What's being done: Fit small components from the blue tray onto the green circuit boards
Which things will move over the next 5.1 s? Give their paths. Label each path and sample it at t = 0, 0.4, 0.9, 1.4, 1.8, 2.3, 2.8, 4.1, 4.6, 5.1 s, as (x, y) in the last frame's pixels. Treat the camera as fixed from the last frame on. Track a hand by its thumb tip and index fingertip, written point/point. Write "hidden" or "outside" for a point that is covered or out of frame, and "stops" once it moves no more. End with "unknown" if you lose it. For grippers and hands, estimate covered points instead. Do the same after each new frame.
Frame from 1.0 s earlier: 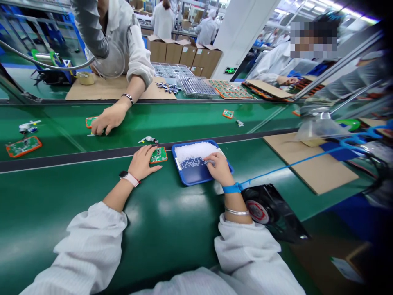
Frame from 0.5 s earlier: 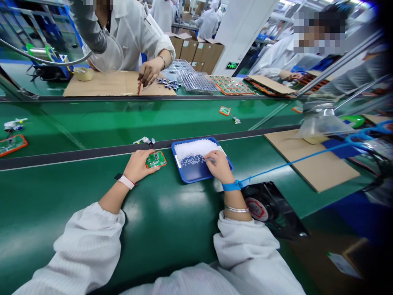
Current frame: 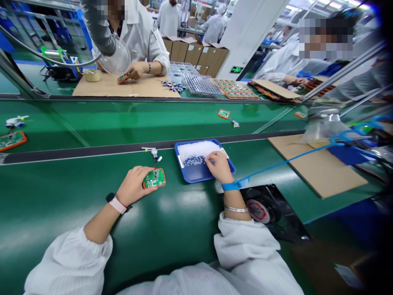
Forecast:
green circuit board with orange rim: (154, 178) (152, 181) (153, 187) (153, 189) (152, 189) (153, 187) (153, 186) (148, 192) (149, 135) (126, 131)
left hand: (157, 187)/(156, 171) (155, 189)/(154, 173) (158, 196)/(157, 179) (157, 180)/(159, 182) (154, 180)/(156, 183) (155, 183)/(155, 181) (156, 183)/(156, 181) (155, 186)/(154, 176) (146, 141)/(138, 132) (127, 138)/(121, 125)
right hand: (207, 159)/(206, 161) (207, 161)/(207, 164) (201, 161)/(201, 164) (161, 179)/(161, 182) (160, 180)/(159, 184) (198, 159)/(197, 162) (202, 163)/(202, 166) (161, 178)/(160, 182) (210, 160)/(208, 161) (210, 162)/(204, 161)

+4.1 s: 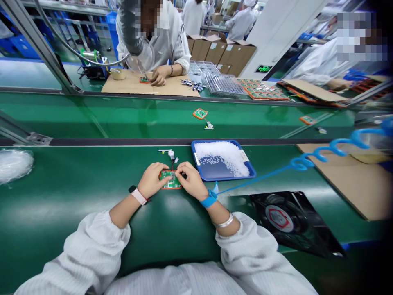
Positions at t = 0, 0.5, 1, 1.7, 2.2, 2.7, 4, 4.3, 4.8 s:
green circuit board with orange rim: (170, 180) (175, 127) (149, 124) (69, 124) stops
green circuit board with orange rim: (144, 80) (144, 80) (144, 80) (144, 80) (144, 80) (144, 80) (172, 180) (173, 183) (173, 184)
left hand: (171, 179)/(170, 170) (166, 135)/(158, 127) (146, 132)/(142, 120) (149, 166)/(149, 156) (150, 166)/(149, 156) (154, 166)/(151, 152) (176, 178)/(177, 170) (174, 172)/(175, 175) (172, 170)/(173, 174)
right hand: (177, 173)/(177, 176) (228, 161)/(226, 161) (228, 163)/(222, 161) (228, 164)/(221, 160) (229, 164)/(223, 162) (229, 163)/(223, 161) (194, 166)/(194, 170) (177, 172)/(177, 175) (178, 172)/(178, 176)

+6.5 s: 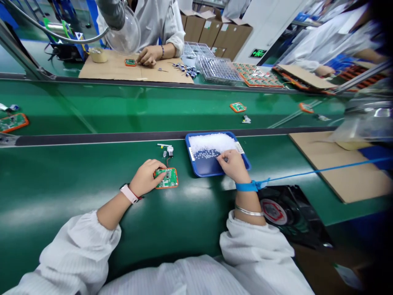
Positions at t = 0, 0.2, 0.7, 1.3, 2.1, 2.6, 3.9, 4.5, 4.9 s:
green circuit board with orange rim: (166, 178) (164, 179) (161, 182) (165, 178) (127, 120) (10, 125) stops
left hand: (165, 173)/(167, 170) (165, 171)/(167, 171) (166, 172)/(167, 175) (166, 181)/(166, 161) (135, 130)/(133, 118) (141, 166)/(143, 166) stops
right hand: (218, 157)/(219, 160) (204, 157)/(202, 160) (171, 171)/(172, 176) (186, 161)/(185, 163) (185, 163)/(183, 166) (233, 157)/(225, 155) (228, 159)/(221, 157) stops

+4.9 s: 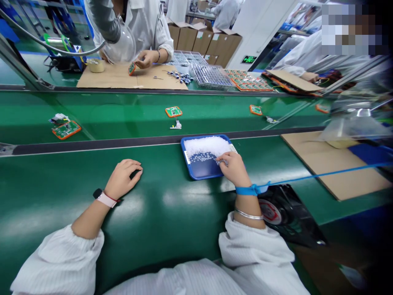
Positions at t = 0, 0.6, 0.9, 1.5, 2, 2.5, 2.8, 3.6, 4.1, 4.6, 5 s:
green circuit board with orange rim: (132, 68) (132, 68) (132, 68) (162, 163) (158, 188) (157, 187) (158, 187) (159, 184) (153, 187) (155, 186) (156, 187)
left hand: (141, 172)/(142, 171) (141, 171)/(142, 169) (152, 168)/(149, 151) (161, 173)/(160, 154) (161, 180)/(163, 177) (161, 178)/(163, 182) (160, 178)/(161, 179) (162, 179)/(162, 177) (163, 178)/(165, 179) (162, 177)/(163, 182) (163, 198)/(164, 173)
right hand: (222, 162)/(215, 161) (221, 162)/(215, 162) (219, 159)/(218, 162) (220, 161)/(219, 165) (165, 178)/(165, 183) (166, 177)/(166, 181) (166, 176)/(166, 181) (215, 157)/(216, 160) (167, 177)/(166, 181) (167, 177)/(167, 181) (170, 172)/(169, 174)

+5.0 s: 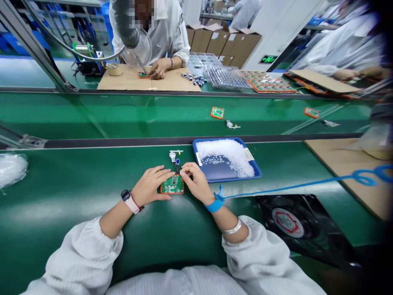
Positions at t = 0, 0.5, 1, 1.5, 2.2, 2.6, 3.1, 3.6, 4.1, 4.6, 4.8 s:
green circuit board with orange rim: (173, 184) (150, 107) (139, 123) (82, 123) stops
green circuit board with orange rim: (143, 75) (143, 75) (143, 75) (143, 75) (143, 75) (143, 75) (143, 75) (143, 75) (143, 75) (143, 75) (175, 149)
left hand: (173, 198)/(175, 173) (153, 114)/(141, 108) (151, 129)/(151, 131) (176, 193)/(162, 204) (177, 197)/(162, 205) (176, 195)/(163, 202) (178, 195)/(163, 201) (174, 191)/(168, 197) (177, 194)/(172, 196) (174, 171)/(174, 160) (176, 158)/(174, 140)
right hand: (182, 172)/(181, 175) (190, 169)/(186, 169) (185, 170)/(182, 172) (177, 179)/(180, 194) (179, 178)/(186, 193) (180, 175)/(184, 192) (176, 178)/(181, 195) (175, 179)/(176, 191) (180, 177)/(180, 193) (215, 160)/(214, 164) (231, 157)/(232, 159)

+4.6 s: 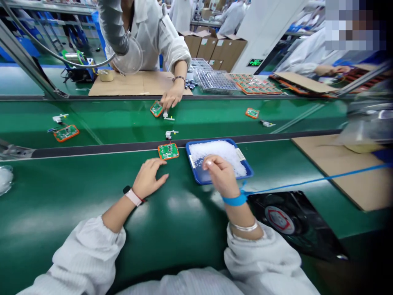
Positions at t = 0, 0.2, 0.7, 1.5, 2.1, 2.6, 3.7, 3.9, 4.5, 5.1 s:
green circuit board with orange rim: (168, 151) (170, 152) (165, 161) (162, 189) (162, 189) (164, 185) (162, 188) (162, 188) (144, 114) (132, 132)
left hand: (168, 175)/(167, 164) (170, 161)/(167, 144) (168, 170)/(163, 152) (164, 180)/(165, 183) (163, 179)/(164, 181) (163, 181)/(165, 176) (163, 179)/(165, 183) (166, 185)/(164, 176) (148, 119)/(133, 109) (166, 169)/(166, 159)
right hand: (207, 162)/(206, 167) (223, 159)/(224, 161) (219, 162)/(219, 166) (167, 180)/(167, 183) (170, 177)/(170, 182) (218, 162)/(219, 164) (168, 178)/(168, 184) (168, 178)/(169, 183) (182, 168)/(178, 172) (173, 175)/(174, 180)

